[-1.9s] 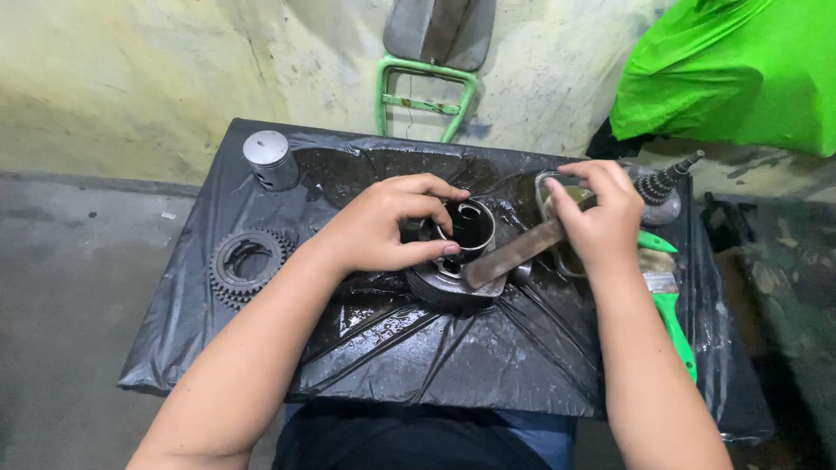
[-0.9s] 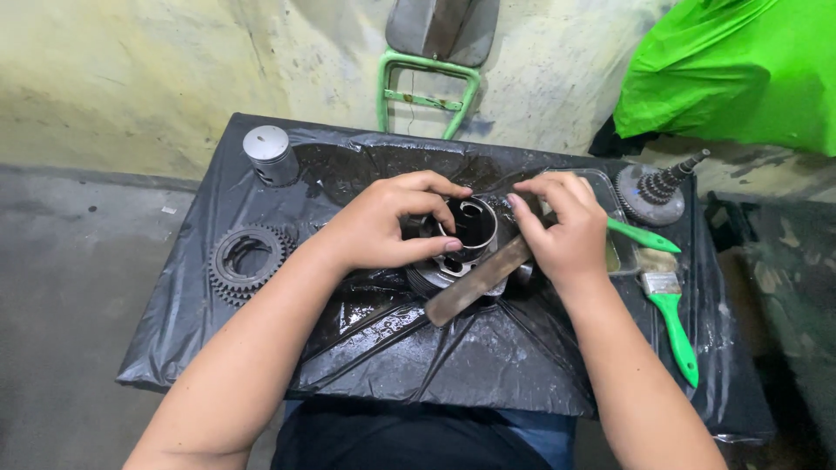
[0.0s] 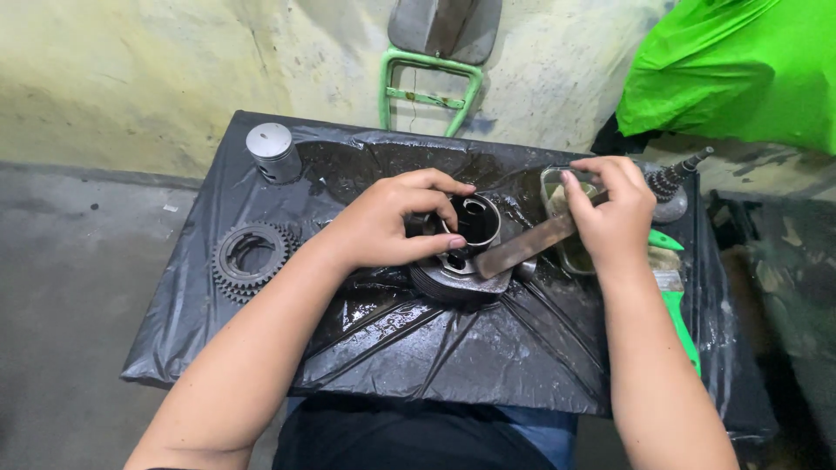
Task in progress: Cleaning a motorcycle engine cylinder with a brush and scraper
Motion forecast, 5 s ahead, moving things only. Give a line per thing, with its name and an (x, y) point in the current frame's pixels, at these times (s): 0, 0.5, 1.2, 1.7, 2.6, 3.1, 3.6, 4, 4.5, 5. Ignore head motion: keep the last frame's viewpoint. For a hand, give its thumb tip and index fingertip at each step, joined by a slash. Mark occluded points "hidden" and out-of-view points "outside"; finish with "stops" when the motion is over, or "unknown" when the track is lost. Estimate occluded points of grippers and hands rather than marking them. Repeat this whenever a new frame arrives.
flat rusty metal file: (536, 239) (515, 260) (523, 250) (510, 262) (525, 247) (540, 242) (536, 245) (501, 267) (495, 272) (508, 263)
left hand: (464, 243)/(454, 231) (464, 242)/(453, 231) (463, 249)/(455, 231) (460, 251)/(458, 228) (449, 236)/(471, 186) (448, 232)/(475, 189) (447, 239)/(461, 180) stops
right hand: (567, 173)/(573, 165) (539, 184)/(544, 178) (553, 180)/(557, 173) (536, 187)/(540, 180) (555, 178)/(560, 172) (566, 175)/(571, 165) (558, 179)/(563, 170) (530, 187)/(534, 180) (518, 192)/(519, 186) (534, 187)/(536, 182)

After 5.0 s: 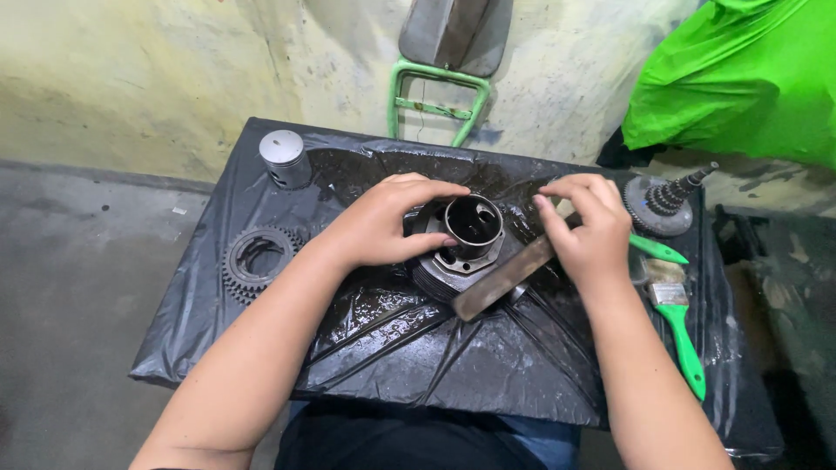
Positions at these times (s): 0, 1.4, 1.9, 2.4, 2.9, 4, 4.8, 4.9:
flat rusty metal file: (513, 272) (529, 264) (512, 279) (496, 287) (500, 280) (513, 272) (524, 274) (542, 258)
right hand: (541, 197)/(543, 192) (553, 189)/(559, 182) (532, 200)/(537, 193) (519, 207)/(523, 203) (528, 202)/(530, 198) (543, 198)/(546, 194) (546, 196)/(550, 189) (570, 188)/(574, 183)

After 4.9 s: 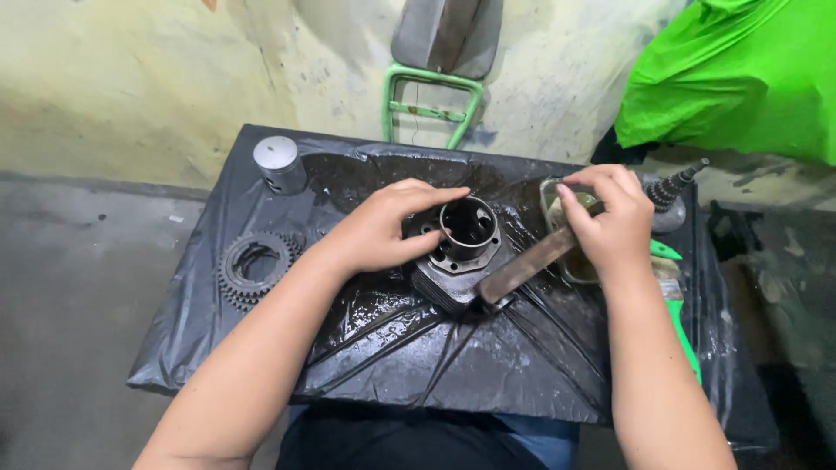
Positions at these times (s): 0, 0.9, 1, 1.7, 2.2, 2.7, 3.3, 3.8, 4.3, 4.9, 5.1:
flat rusty metal file: (537, 257) (490, 286) (501, 284) (523, 267) (504, 278) (495, 283) (497, 281) (498, 278) (502, 276) (488, 284) (493, 293)
right hand: (562, 188)/(567, 182) (510, 209)/(515, 202) (519, 208)/(526, 197) (542, 195)/(554, 176) (520, 203)/(528, 188) (515, 205)/(524, 186) (521, 204)/(528, 184) (519, 205)/(524, 184) (529, 205)/(536, 187) (515, 208)/(517, 195) (512, 211)/(515, 199)

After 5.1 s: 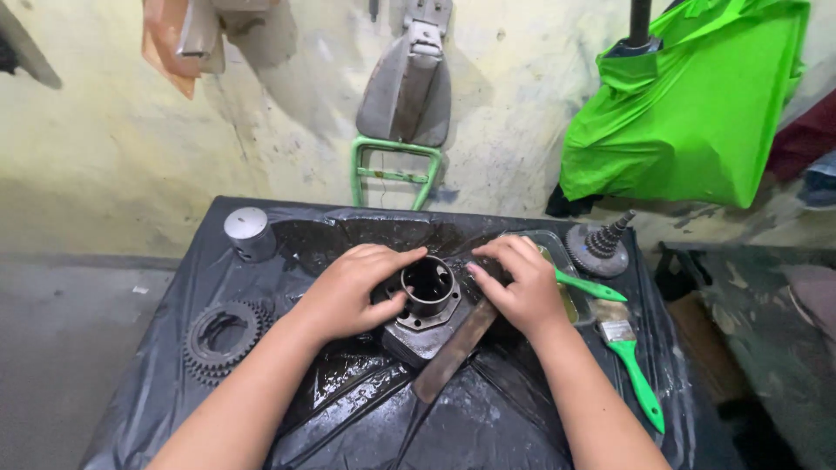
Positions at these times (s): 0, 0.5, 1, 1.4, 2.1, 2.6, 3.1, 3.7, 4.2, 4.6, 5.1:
flat rusty metal file: (461, 345) (460, 346) (458, 342) (486, 314) (478, 318) (500, 304) (490, 309) (495, 305) (470, 338) (465, 335) (489, 314)
right hand: (472, 265)/(473, 254) (476, 267)/(480, 258) (475, 262)/(477, 257) (511, 246)/(512, 241) (501, 249)/(503, 243) (517, 244)/(521, 236) (506, 242)/(512, 233) (512, 241)/(516, 232) (487, 253)/(484, 250) (487, 255)/(483, 252) (512, 242)/(512, 236)

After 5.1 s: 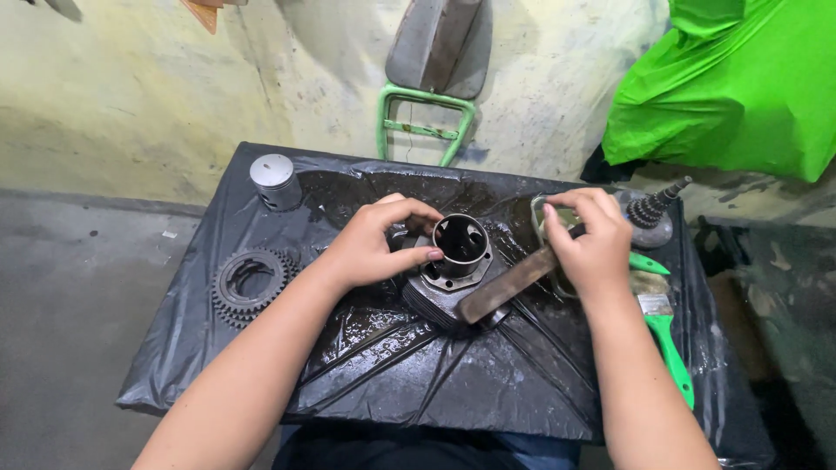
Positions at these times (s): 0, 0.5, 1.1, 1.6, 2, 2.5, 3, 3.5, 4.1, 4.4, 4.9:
flat rusty metal file: (516, 279) (525, 273) (527, 272) (504, 294) (486, 306) (497, 294) (513, 281) (519, 277) (512, 279) (508, 287) (496, 293)
right hand: (548, 206)/(549, 199) (554, 204)/(557, 197) (553, 204)/(555, 198) (525, 215)/(526, 207) (510, 224)/(507, 221) (523, 217)/(519, 216) (539, 209)/(538, 206) (549, 204)/(548, 198) (538, 205)/(541, 196) (528, 211)/(530, 203) (516, 215)/(519, 208)

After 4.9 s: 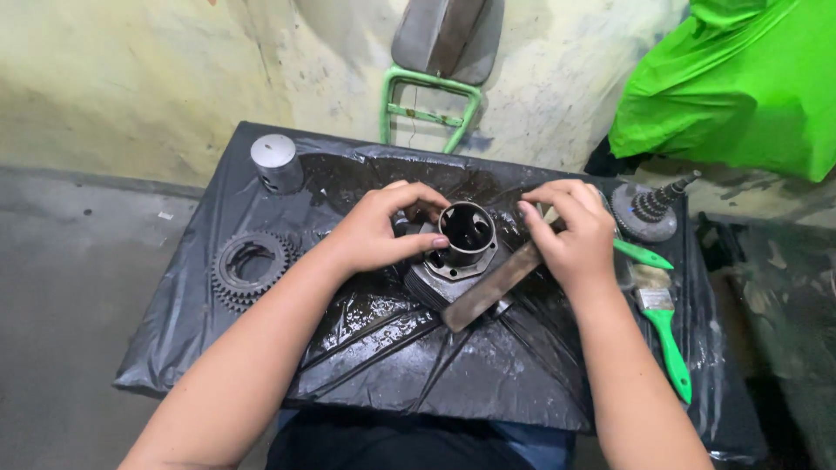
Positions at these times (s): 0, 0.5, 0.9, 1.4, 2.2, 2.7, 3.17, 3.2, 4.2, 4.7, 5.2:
flat rusty metal file: (499, 282) (485, 294) (509, 273) (530, 259) (489, 289) (512, 269) (534, 257) (532, 257) (510, 273) (488, 295) (481, 297)
right hand: (523, 204)/(525, 197) (510, 211)/(512, 205) (535, 201)/(539, 195) (557, 193)/(560, 187) (509, 212)/(518, 202) (535, 200)/(543, 190) (558, 194)/(565, 186) (559, 193)/(567, 186) (534, 201)/(546, 184) (506, 214)/(517, 197) (505, 216)/(511, 203)

